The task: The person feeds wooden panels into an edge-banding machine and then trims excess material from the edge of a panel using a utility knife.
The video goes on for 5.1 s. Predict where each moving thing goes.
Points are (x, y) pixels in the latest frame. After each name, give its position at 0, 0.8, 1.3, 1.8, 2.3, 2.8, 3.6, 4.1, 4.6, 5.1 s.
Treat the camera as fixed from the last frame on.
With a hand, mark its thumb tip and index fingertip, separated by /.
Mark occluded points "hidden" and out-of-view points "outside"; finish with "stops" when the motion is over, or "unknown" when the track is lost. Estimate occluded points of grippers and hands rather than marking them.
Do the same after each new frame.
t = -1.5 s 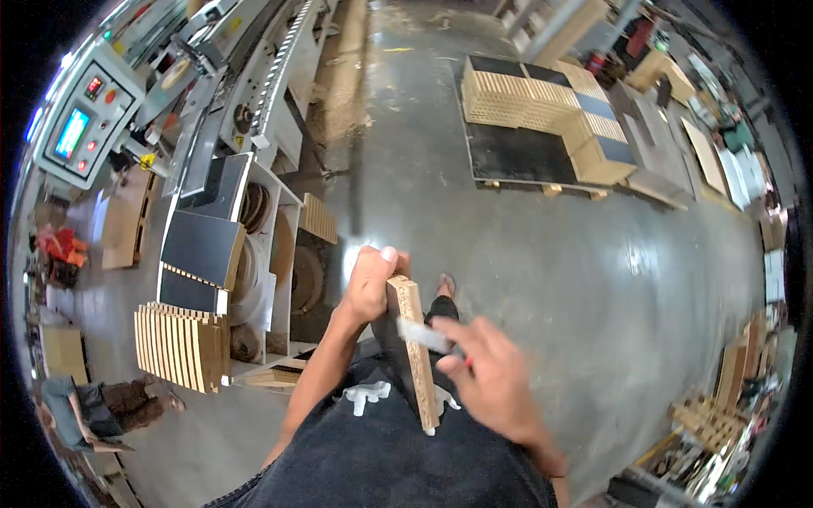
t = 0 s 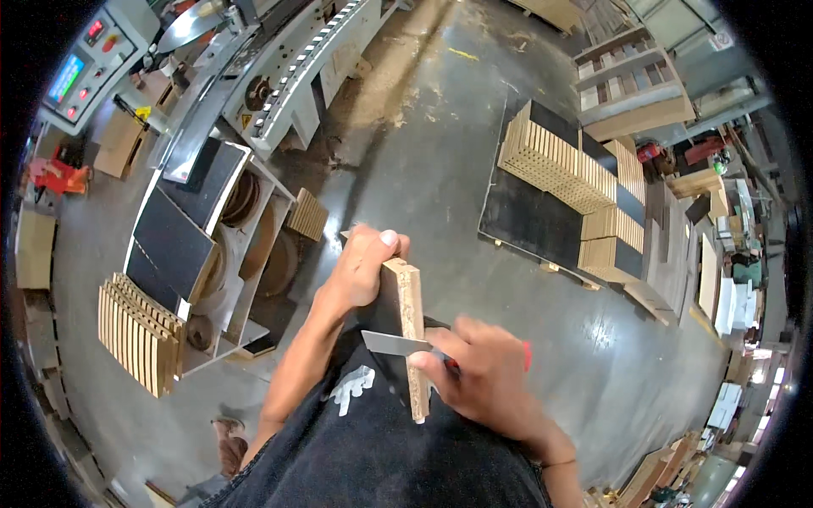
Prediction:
slatted wooden panel with black back: (400, 333) (395, 329) (399, 328) (395, 323) (409, 315) (413, 314) (359, 292) (284, 155) (243, 108) (233, 93)
red utility knife: (442, 351) (434, 316) (440, 314) (437, 306) (481, 240) (449, 368) (462, 266) (408, 215) (335, 146) (304, 118)
left hand: (395, 233)/(391, 270) (385, 224)/(385, 266) (393, 224)/(388, 260) (385, 220)/(385, 261) (394, 216)/(395, 254) (391, 214)/(389, 259) (302, 176)/(337, 222) (244, 149)/(263, 130) (229, 132)/(229, 134) (235, 128)/(232, 142)
right hand: (418, 347)/(435, 334) (408, 327)/(426, 311) (415, 313)/(434, 303) (411, 316)/(429, 298) (432, 252)/(454, 230) (429, 390)/(439, 362) (446, 264)/(446, 255) (393, 185)/(386, 182) (311, 128)/(321, 112) (293, 120)/(316, 100)

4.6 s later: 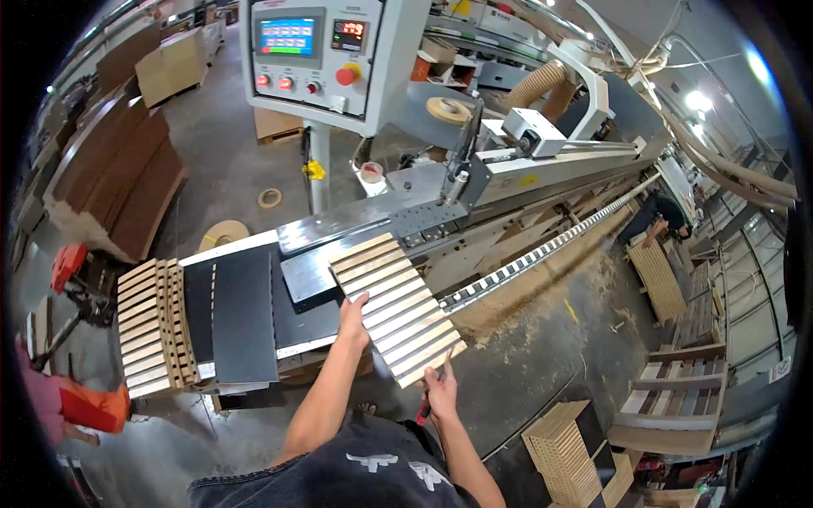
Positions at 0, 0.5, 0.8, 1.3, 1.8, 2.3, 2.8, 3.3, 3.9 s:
slatted wooden panel with black back: (395, 310) (399, 281) (420, 275) (460, 266) (491, 260) (567, 224) stops
red utility knife: (428, 399) (427, 351) (451, 342) (472, 328) (501, 327) (524, 314) (424, 221) (418, 216) (418, 216)
left hand: (364, 293)/(362, 288) (370, 286)/(357, 289) (390, 280)/(370, 283) (413, 271)/(390, 272) (447, 246)/(421, 251) (510, 283)/(498, 281) (423, 232)/(417, 216) (386, 256)/(372, 233) (245, 377)/(221, 381)
right hand: (425, 369)/(442, 354) (419, 348)/(447, 337) (437, 342)/(464, 334) (460, 327)/(482, 323) (494, 317)/(504, 311) (518, 323)/(521, 312) (497, 355)/(494, 344) (502, 387)/(503, 381) (341, 392)/(340, 383)

